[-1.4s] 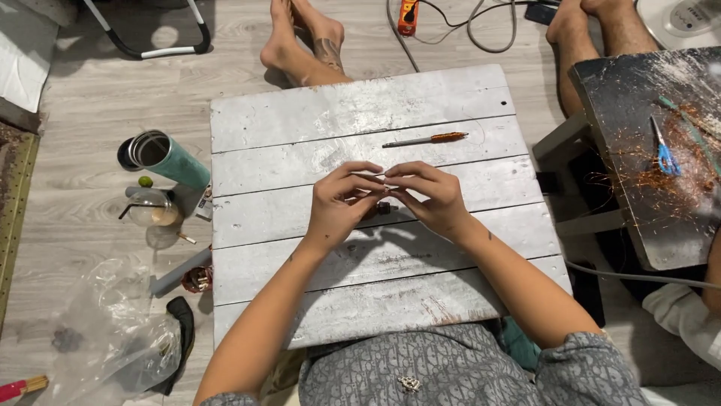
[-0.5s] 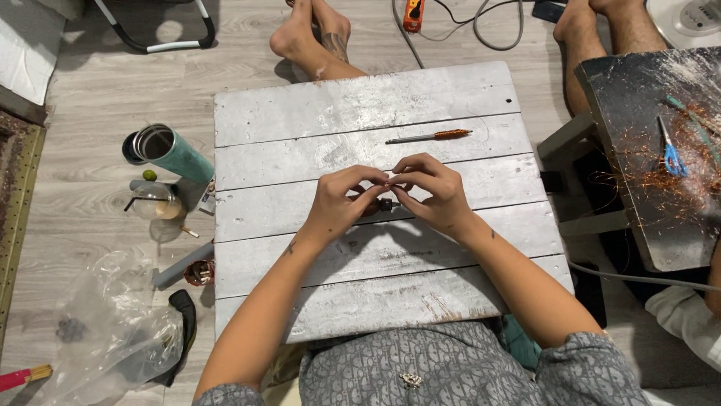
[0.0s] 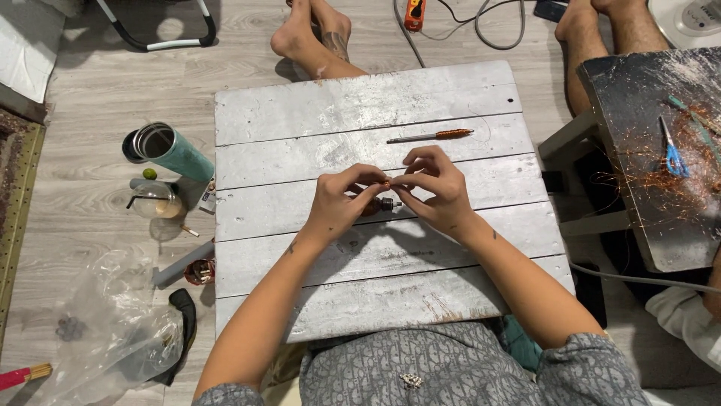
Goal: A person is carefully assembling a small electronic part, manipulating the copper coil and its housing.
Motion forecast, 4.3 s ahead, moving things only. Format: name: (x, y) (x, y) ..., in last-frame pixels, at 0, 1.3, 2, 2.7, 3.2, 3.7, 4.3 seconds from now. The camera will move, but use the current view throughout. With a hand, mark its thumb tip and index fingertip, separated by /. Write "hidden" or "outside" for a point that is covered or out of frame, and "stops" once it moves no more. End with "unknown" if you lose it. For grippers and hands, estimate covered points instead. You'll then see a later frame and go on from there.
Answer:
right hand: (394, 180)/(394, 181) (389, 190)/(413, 151) (395, 179)/(387, 172) (399, 175)/(398, 172) (401, 177)/(393, 177) (389, 192)/(390, 174) (396, 189)/(390, 172)

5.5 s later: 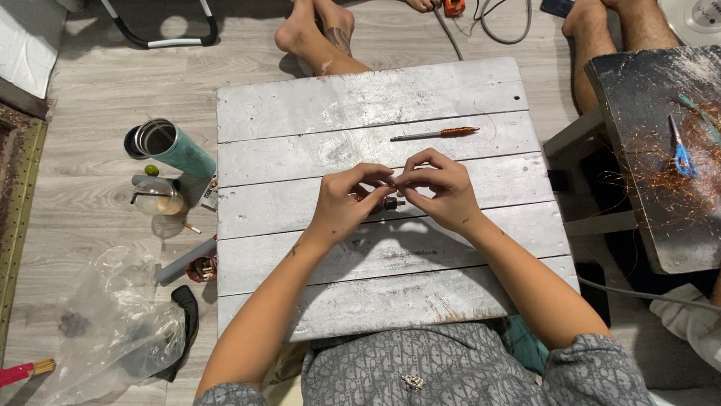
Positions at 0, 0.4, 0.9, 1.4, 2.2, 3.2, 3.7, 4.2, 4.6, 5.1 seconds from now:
left hand: (391, 186)/(393, 172) (403, 206)/(399, 174) (400, 197)/(396, 173) (395, 192)/(393, 159) (395, 202)/(401, 172) (390, 181)/(391, 176) (392, 200)/(385, 177) (396, 200)/(395, 169) (398, 208)/(399, 172) (402, 200)/(402, 164)
right hand: (403, 182)/(398, 180) (398, 189)/(394, 183) (396, 181)/(392, 182) (391, 190)/(388, 180) (385, 199)/(382, 188) (400, 181)/(397, 170) (389, 190)/(386, 185) (387, 193)/(386, 189) (390, 197)/(384, 192) (391, 193)/(386, 180)

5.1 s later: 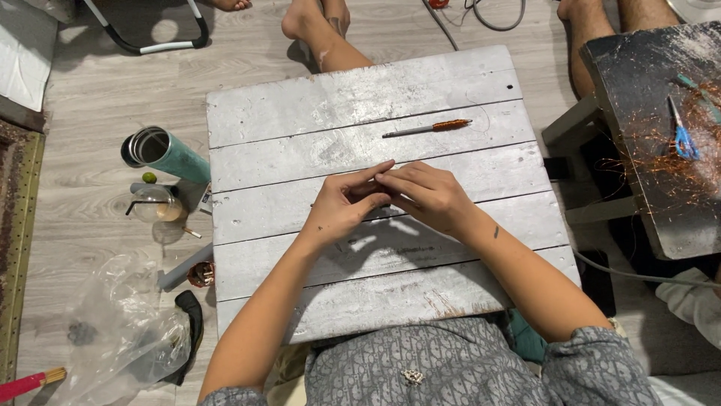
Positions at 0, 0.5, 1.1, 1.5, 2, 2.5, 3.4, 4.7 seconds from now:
left hand: (394, 198)/(393, 161) (386, 197)/(389, 154) (383, 198)/(386, 163) (388, 201)/(389, 165) (377, 187)/(362, 141) (388, 198)/(373, 147) (389, 207)/(383, 151) (379, 186)/(378, 167)

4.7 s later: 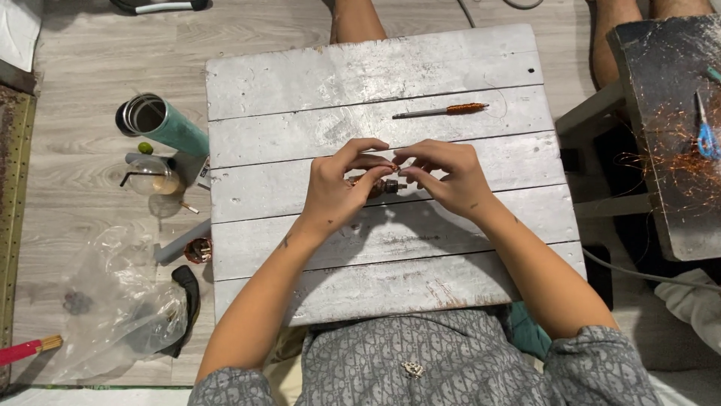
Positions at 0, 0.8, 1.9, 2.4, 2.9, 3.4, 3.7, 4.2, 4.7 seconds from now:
left hand: (390, 168)/(391, 147) (388, 160)/(392, 145) (403, 161)/(403, 160) (401, 166)/(408, 165) (399, 177)/(398, 172) (391, 176)/(392, 180) (382, 165)/(381, 168) (387, 176)/(388, 177) (392, 165)/(409, 170)
right hand: (402, 168)/(395, 153) (402, 168)/(403, 170) (408, 169)/(410, 162) (410, 181)/(412, 177) (406, 173)/(402, 170) (403, 174)/(398, 167) (400, 185)/(403, 155) (405, 184)/(404, 164) (398, 170)/(400, 158)

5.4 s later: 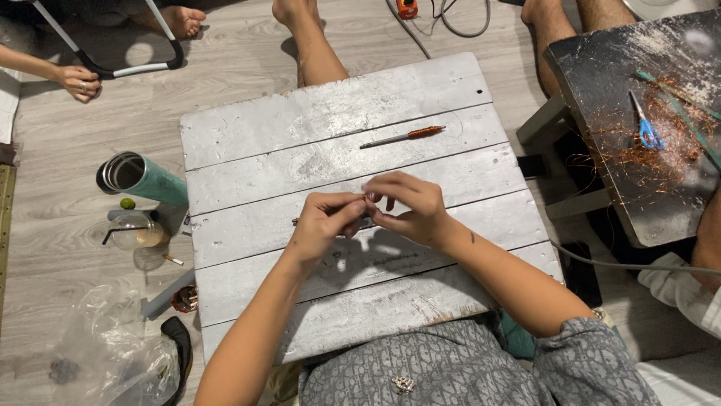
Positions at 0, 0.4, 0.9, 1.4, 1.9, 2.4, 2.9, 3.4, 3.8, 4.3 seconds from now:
pen wrapped with copper wire: (402, 138) (402, 138) (402, 138) (402, 138) (402, 138) (402, 138) (402, 138) (402, 138) (414, 142) (433, 145)
left hand: (365, 203)/(378, 201) (353, 197)/(360, 206) (359, 196)/(370, 202) (362, 188)/(373, 194) (363, 191)/(370, 192) (375, 255)/(382, 259) (336, 274)/(337, 287) (395, 147)/(390, 130) (423, 147)/(415, 144) (433, 147)/(434, 147)
right hand: (365, 203)/(362, 189) (372, 200)/(366, 194) (372, 202)/(375, 202) (370, 194)/(370, 197) (369, 194)/(369, 193) (511, 167)/(508, 168) (552, 169)/(547, 170) (461, 111)/(493, 145) (471, 124)/(468, 136) (499, 90)/(496, 92)

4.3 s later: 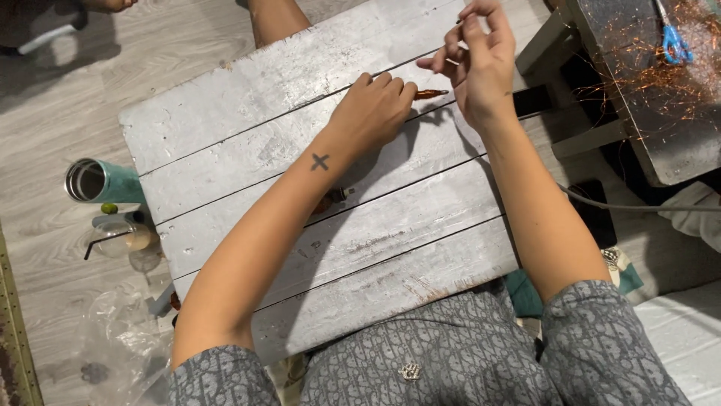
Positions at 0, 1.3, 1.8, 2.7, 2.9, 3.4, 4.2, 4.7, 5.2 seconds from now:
pen wrapped with copper wire: (400, 97) (363, 97) (350, 81) (319, 70) (309, 55) (343, 58) (352, 62) (331, 81) (331, 81)
copper-wound motor armature: (319, 203) (319, 203) (319, 203) (319, 203) (319, 203) (319, 203) (319, 203) (319, 203) (317, 186)
left hand: (399, 100)/(401, 101) (387, 102)/(391, 105) (367, 83)/(376, 84) (356, 68)/(359, 74) (335, 37)/(338, 56) (380, 45)/(369, 68) (383, 60)/(368, 48) (327, 201)/(322, 161) (334, 199)/(319, 171)
right hand: (465, 16)/(463, 19) outside (559, 32)/(564, 40) outside/(701, 12) (663, 18)/(656, 27) (658, 95)/(657, 100) (412, 225)/(405, 220) (386, 194)/(382, 194) (341, 177)/(348, 184)

